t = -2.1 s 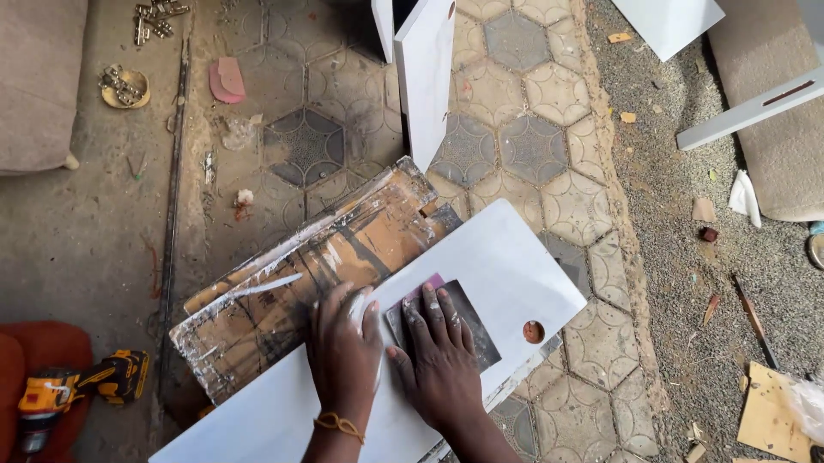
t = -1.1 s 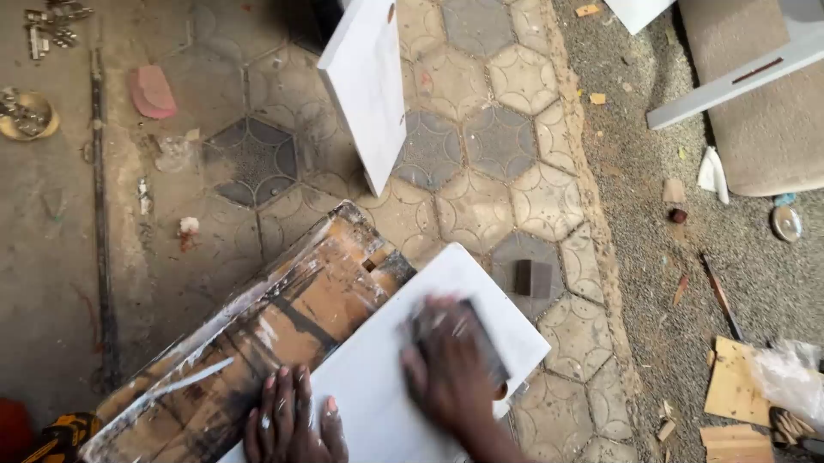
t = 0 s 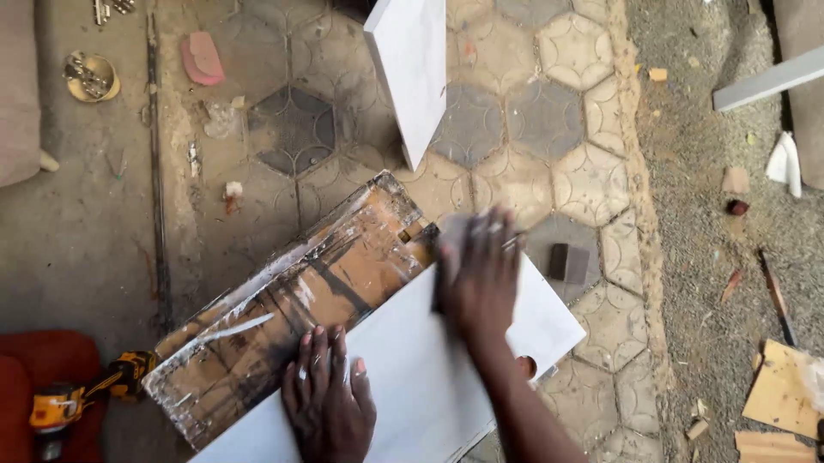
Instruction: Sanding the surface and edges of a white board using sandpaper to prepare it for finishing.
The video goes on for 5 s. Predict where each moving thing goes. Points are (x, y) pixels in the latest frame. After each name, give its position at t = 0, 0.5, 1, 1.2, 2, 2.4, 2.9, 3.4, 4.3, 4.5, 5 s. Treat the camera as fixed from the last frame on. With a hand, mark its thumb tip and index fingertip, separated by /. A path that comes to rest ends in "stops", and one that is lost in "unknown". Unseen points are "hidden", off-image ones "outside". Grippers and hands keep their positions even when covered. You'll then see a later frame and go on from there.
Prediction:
white board with two round holes: (393, 383) (399, 391) (416, 376) (417, 374) (396, 381) (368, 418) (342, 442) (348, 445) (356, 433) (359, 432) (340, 462)
folded dark grey and pink sandpaper: (474, 264) (497, 314) (521, 340) (483, 293) (450, 341) (481, 314) (323, 441) (413, 401) (501, 346) (325, 451) (339, 426)
left hand: (357, 371)/(337, 338) (364, 364)/(340, 335) (413, 352)/(351, 329) (410, 350)/(350, 329) (384, 359)/(355, 325) (349, 401)/(337, 359) outside/(237, 421) (299, 459)/(266, 405) (321, 429)/(293, 384) (245, 448)/(252, 404) outside
right hand: (438, 271)/(468, 232) (459, 300)/(509, 261) (474, 320)/(531, 294) (451, 281)/(492, 255) (414, 332)/(440, 282) (422, 312)/(453, 269) (294, 427)/(307, 373) (367, 407)/(381, 352) (464, 333)/(485, 311) (280, 457)/(291, 399) (303, 423)/(310, 371)

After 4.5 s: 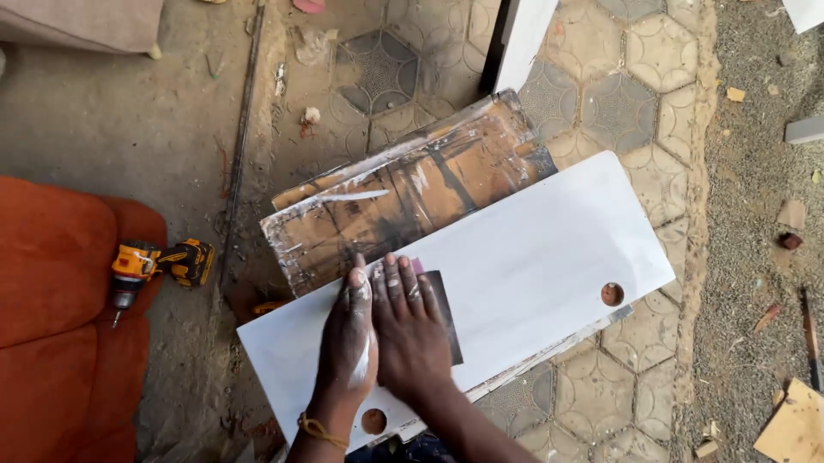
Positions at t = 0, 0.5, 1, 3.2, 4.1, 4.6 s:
white board with two round holes: (457, 302) (446, 316) (440, 314) hidden (438, 318) (444, 308)
folded dark grey and pink sandpaper: (418, 316) (439, 294) (409, 323) (295, 387) (483, 318) (363, 382)
left hand: (360, 287)/(353, 265) (316, 349)/(312, 307) (244, 346)/(270, 353) unknown
right hand: (375, 314)/(395, 264) (403, 287)/(417, 242) (373, 316)/(396, 275) (265, 391)/(272, 342) (428, 314)/(452, 269) (317, 394)/(344, 333)

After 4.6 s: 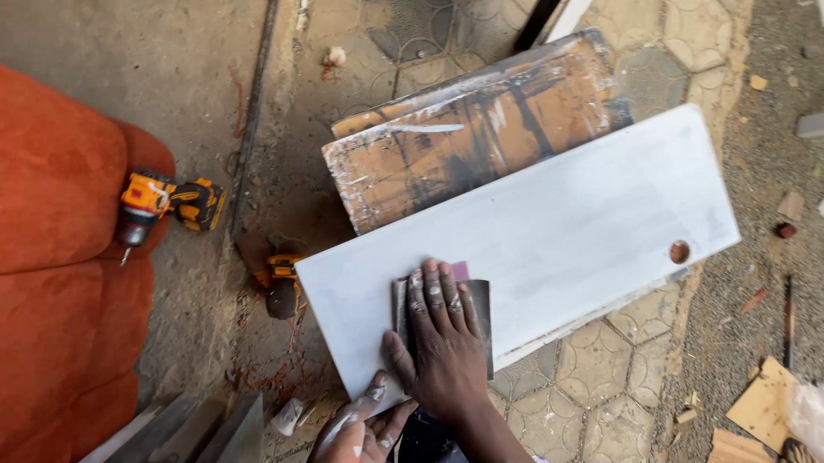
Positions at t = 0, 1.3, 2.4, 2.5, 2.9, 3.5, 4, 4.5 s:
white board with two round holes: (521, 255) (539, 250) (608, 275) (602, 272) (591, 265) (587, 263) (590, 270) (594, 272)
folded dark grey and pink sandpaper: (444, 322) (636, 332) (602, 393) (565, 447) outside (573, 412) (543, 452) (588, 409)
left hand: (385, 381)/(385, 363) (486, 426)/(479, 423) (607, 355)/(590, 294) (561, 403)/(586, 323) (547, 404)/(560, 307) (553, 405)/(554, 304) (560, 412)/(553, 303) (571, 424)/(553, 305)
right hand: (394, 331)/(423, 271) (619, 357)/(610, 365) (597, 410)/(575, 401) (557, 449)/(545, 453) (565, 461)/outside (571, 424)/(554, 396) outside (582, 423)/(571, 410)

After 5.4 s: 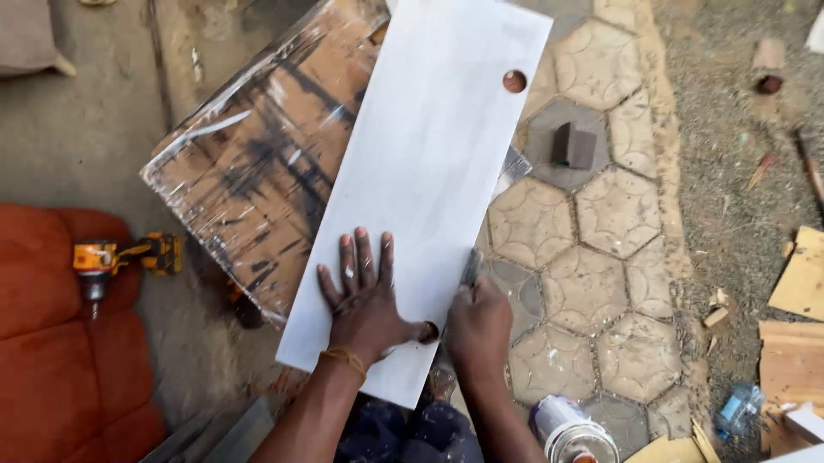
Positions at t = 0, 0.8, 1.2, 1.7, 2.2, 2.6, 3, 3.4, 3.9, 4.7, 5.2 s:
white board with two round holes: (418, 193) (422, 180) (428, 132) (434, 120) (446, 91) (439, 101) (436, 107) (435, 111) (432, 131) (429, 132) (424, 152)
folded dark grey and pink sandpaper: (471, 273) (473, 266) (500, 201) (531, 103) (531, 95) (552, 28) (539, 73) (510, 163) (520, 140) (550, 38) (570, 197)
left hand: (433, 333)/(383, 235) (470, 103)/(419, 53) (485, 94)/(427, 34) (488, 103)/(431, 39) (494, 97)/(442, 32) (489, 105)/(439, 38) (489, 108)/(438, 38) (491, 103)/(441, 36) (491, 103)/(441, 37) (490, 106)/(441, 38) (499, 145)/(460, 65)
right hand: (468, 292)/(471, 310) (469, 268)/(461, 276) (495, 210)/(491, 218) (528, 113)/(513, 129) (527, 81)/(509, 123) (549, 50)/(541, 66) (545, 47)/(519, 91) (505, 167)/(504, 175) (518, 125)/(507, 163) (552, 69)/(553, 61) (583, 187)/(567, 203)

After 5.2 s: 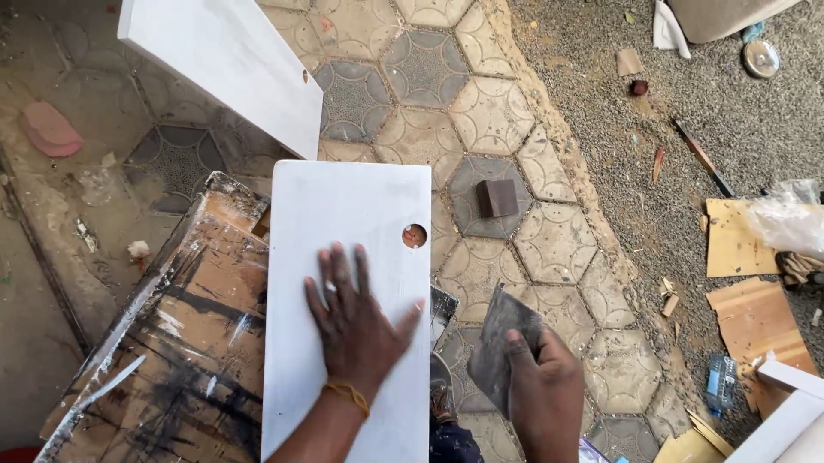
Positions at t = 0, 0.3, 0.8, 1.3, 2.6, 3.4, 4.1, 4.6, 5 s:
white board with two round holes: (348, 347) (346, 350) (352, 352) (348, 358) (314, 386) (278, 417) (279, 413) (266, 395) (297, 361)
folded dark grey and pink sandpaper: (505, 347) (504, 353) (438, 423) (444, 350) (331, 379) outside (248, 435) (300, 305) (333, 192)
left hand: (421, 303)/(356, 247) (437, 341)/(405, 280) (377, 326)/(326, 293) (382, 322)/(329, 290) outside outside outside (227, 458)/(187, 448) (215, 419)/(204, 409)
right hand: (513, 334)/(504, 354) (508, 353)/(510, 335) (431, 430)/(444, 434) (430, 359)/(440, 359) (344, 378)/(367, 330) outside (222, 449)/(225, 391) (305, 341)/(272, 290) (303, 201)/(311, 144)

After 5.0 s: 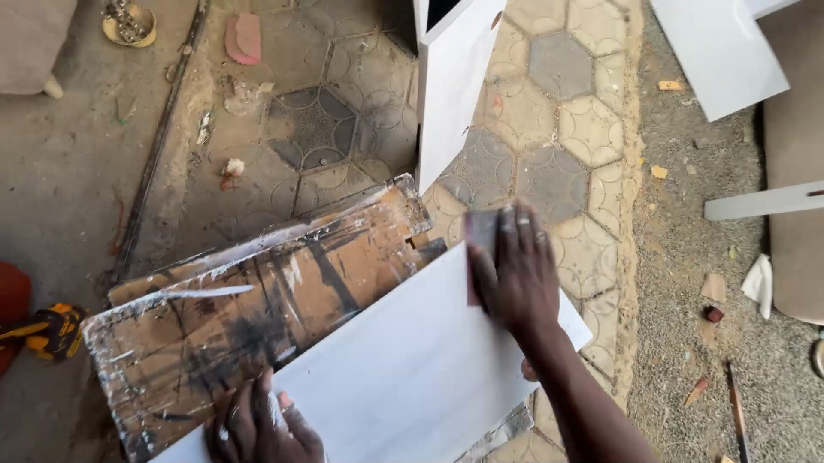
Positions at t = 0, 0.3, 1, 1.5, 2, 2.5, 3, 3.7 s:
white board with two round holes: (380, 386) (394, 379) (378, 393) (361, 411) (360, 408) (356, 429) (373, 418) (374, 406)
folded dark grey and pink sandpaper: (502, 257) (514, 281) (475, 314) (484, 290) (482, 286) (395, 388) outside outside
left hand: (281, 395)/(269, 374) (279, 381)/(281, 380) (320, 349)/(308, 361) (362, 325)/(359, 327) (216, 423)/(224, 410) outside outside outside
right hand: (475, 248)/(508, 206) (489, 284)/(511, 247) (449, 322)/(488, 274) (450, 276)/(492, 247) (452, 279)/(496, 241) (362, 384)/(395, 338) outside/(310, 462) outside

